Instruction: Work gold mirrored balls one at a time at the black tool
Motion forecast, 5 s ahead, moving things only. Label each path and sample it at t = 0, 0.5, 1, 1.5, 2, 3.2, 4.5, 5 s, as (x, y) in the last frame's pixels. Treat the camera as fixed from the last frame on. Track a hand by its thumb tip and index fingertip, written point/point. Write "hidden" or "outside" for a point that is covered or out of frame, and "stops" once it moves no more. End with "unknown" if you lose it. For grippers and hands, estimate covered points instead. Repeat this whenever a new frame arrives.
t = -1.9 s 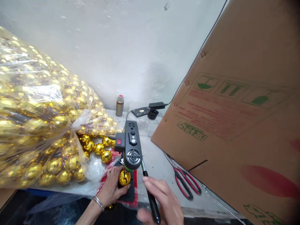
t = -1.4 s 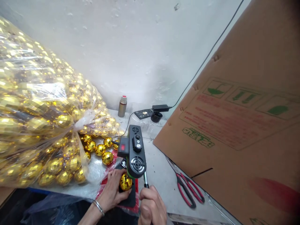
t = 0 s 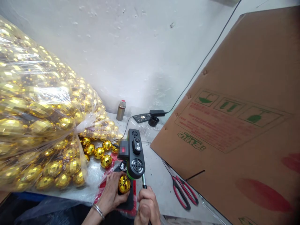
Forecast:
black drill press lever: (146, 200) (141, 203) (155, 201) (152, 203) (152, 203) (157, 199) hidden hidden
gold mirrored ball: (106, 161) (106, 161) (106, 161) (106, 161) (106, 161) (116, 182) (124, 184) (124, 184)
left hand: (124, 191)/(126, 178) (126, 190)/(126, 177) (125, 191)/(124, 176) outside (103, 198)/(110, 193) (119, 184)/(116, 172) (124, 193)/(127, 177) (125, 192)/(128, 177)
right hand: (147, 202)/(135, 209) (141, 205)/(133, 210) (150, 192)/(143, 206) (147, 190)/(142, 207) (148, 192)/(142, 205) (150, 185)/(145, 198) unknown

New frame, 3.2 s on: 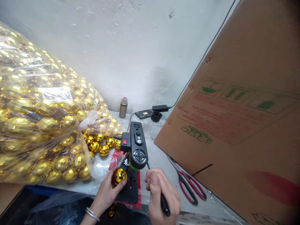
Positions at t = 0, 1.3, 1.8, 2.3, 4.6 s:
black drill press lever: (158, 189) hidden hidden (149, 190) hidden
gold mirrored ball: (120, 176) (129, 179) (129, 179) (129, 179) hidden
left hand: (123, 178)/(120, 167) (129, 188)/(131, 172) (130, 187)/(132, 172) (130, 187)/(132, 172) (108, 161)/(111, 154)

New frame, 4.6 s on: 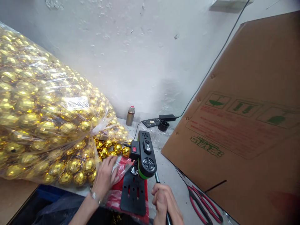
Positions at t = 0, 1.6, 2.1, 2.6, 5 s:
left hand: (116, 168)/(119, 162) (133, 198)/(132, 180) (137, 196)/(136, 182) (136, 196)/(136, 183) (122, 182)/(119, 167)

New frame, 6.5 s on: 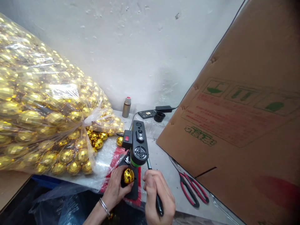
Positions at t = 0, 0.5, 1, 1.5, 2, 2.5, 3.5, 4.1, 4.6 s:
black drill press lever: (154, 187) (150, 187) (150, 187) (149, 187) (143, 185) (156, 182) (155, 186) stops
gold mirrored ball: (128, 176) (129, 175) (130, 175) (130, 175) (130, 175) (121, 188) hidden hidden hidden
gold mirrored ball: (98, 144) (98, 144) (98, 144) (98, 144) (98, 144) (98, 144) hidden (126, 178) (127, 177)
left hand: (131, 181)/(128, 168) (130, 182)/(131, 170) (130, 182)/(131, 169) (130, 182)/(131, 169) (132, 182)/(132, 168) (123, 196)/(122, 173) unknown
right hand: (150, 178)/(143, 187) (147, 186)/(138, 195) (147, 187)/(138, 196) (148, 187)/(139, 196) (142, 189)/(134, 192) (154, 169)/(145, 185) (152, 174)/(144, 189) (151, 178)/(142, 191) (151, 178)/(141, 190)

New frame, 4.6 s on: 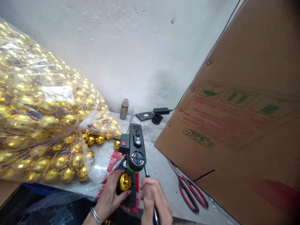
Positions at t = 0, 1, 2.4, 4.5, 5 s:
left hand: (127, 189)/(125, 172) (126, 183)/(123, 170) (128, 189)/(128, 178) (108, 143)/(105, 139) (120, 176)/(117, 166)
right hand: (148, 186)/(137, 199) (151, 180)/(141, 194) unknown

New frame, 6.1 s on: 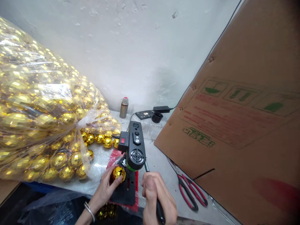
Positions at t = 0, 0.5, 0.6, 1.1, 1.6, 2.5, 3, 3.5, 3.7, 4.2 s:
black drill press lever: (154, 194) (153, 195) (152, 194) (146, 193) (146, 193) hidden hidden hidden (151, 195) (154, 191)
gold mirrored ball: (119, 174) (125, 179) (126, 179) (126, 179) (127, 179) (127, 177) (120, 195) hidden hidden hidden
gold mirrored ball: (108, 142) (108, 142) (108, 142) (108, 142) (108, 142) (108, 142) (108, 142) (108, 142) (106, 148) (120, 176)
left hand: (120, 176)/(119, 166) (128, 184)/(127, 171) (128, 185)/(128, 173) (128, 185)/(127, 173) (129, 185)/(128, 172) (130, 186)/(129, 172) (119, 201)/(120, 179) (112, 143)/(115, 140) (111, 151)/(110, 142) (123, 179)/(120, 166)
right hand: (149, 178)/(139, 193) (148, 180)/(139, 196) (147, 183)/(138, 200) (145, 193)/(134, 203) (145, 194)/(134, 203) unknown

